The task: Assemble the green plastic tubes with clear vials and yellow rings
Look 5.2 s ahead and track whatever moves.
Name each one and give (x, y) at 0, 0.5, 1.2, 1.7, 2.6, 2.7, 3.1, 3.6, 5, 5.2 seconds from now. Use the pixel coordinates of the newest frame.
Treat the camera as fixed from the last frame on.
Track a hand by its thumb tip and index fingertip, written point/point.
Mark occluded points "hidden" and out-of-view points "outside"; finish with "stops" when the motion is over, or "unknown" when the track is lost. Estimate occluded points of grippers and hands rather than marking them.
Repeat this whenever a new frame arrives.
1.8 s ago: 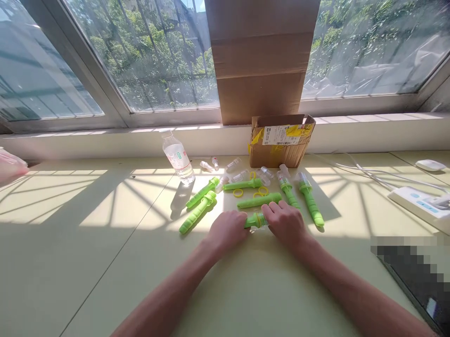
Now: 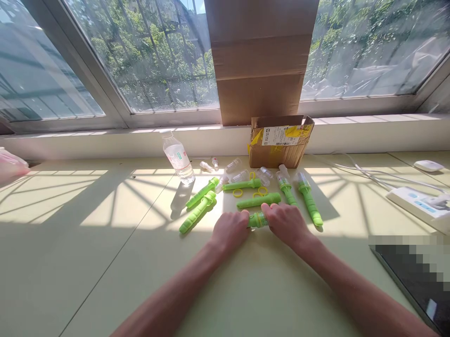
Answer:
green tube with clear cap: (257, 220) (259, 223) (259, 214) (258, 208) (274, 201) (276, 201) (279, 199) (277, 201) (292, 205) (292, 205)
left hand: (243, 225)/(243, 224) (241, 222)/(242, 224) (248, 221)/(250, 216) (254, 217)/(252, 209) (268, 232)/(270, 206) (263, 226)/(265, 204) (252, 219)/(252, 203) (252, 219)/(252, 208) (250, 212)/(250, 200) (258, 219)/(256, 203)
right hand: (278, 216)/(270, 216) (277, 219)/(270, 218) (278, 209)/(271, 191) (272, 208)/(285, 188) (270, 205)/(274, 183) (272, 202)/(280, 181) (275, 202)/(283, 181) (277, 205)/(269, 193) (265, 213)/(255, 192) (265, 218)/(253, 194)

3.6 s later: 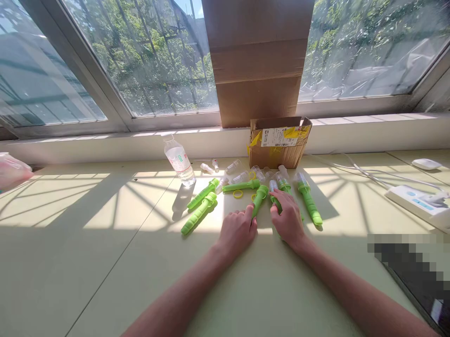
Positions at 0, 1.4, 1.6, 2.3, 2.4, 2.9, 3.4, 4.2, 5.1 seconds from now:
green tube with clear cap: (276, 200) (291, 204) stops
green plastic tube: (257, 203) (254, 197) (263, 198) (264, 203) (263, 204) (261, 207) (255, 212) (268, 199) (254, 206)
yellow ring: hidden hidden hidden (247, 203) (247, 203) hidden hidden (236, 203) (236, 200)
left hand: (253, 219)/(252, 208) (250, 212)/(250, 200) (258, 219)/(256, 204) (250, 222)/(252, 206) (250, 223)/(252, 203) (253, 221)/(253, 201) (245, 219)/(248, 216) (239, 202)/(237, 202) (238, 200)/(238, 196)
right hand: (276, 205)/(269, 193) (265, 213)/(255, 193) (265, 218)/(253, 194) (264, 219)/(259, 201) (261, 221)/(257, 205) (261, 223)/(254, 209) (263, 235)/(247, 218) (269, 215)/(259, 212) (264, 219)/(256, 222)

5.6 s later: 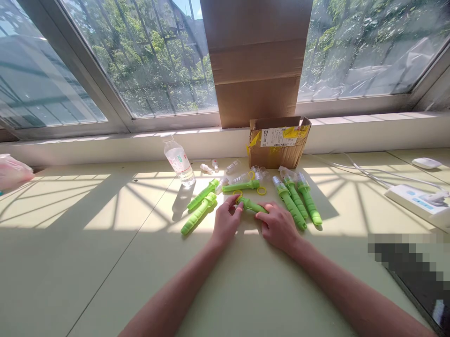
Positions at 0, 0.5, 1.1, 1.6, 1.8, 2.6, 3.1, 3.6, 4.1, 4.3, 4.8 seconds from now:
left hand: (243, 204)/(241, 195) (244, 204)/(242, 196) (244, 203)/(239, 199) (244, 203)/(238, 203) (244, 203)/(238, 203) (244, 204)/(238, 204) (245, 204)/(238, 204) (249, 208)/(241, 204) stops
right hand: (264, 220)/(257, 222) (263, 218)/(257, 220) (263, 219)/(254, 217) (264, 219)/(254, 217) (264, 218)/(254, 217) (263, 214)/(255, 215) (264, 214)/(254, 205) (262, 213)/(257, 204) (260, 213)/(257, 205) (260, 214)/(256, 205) (261, 213)/(260, 207)

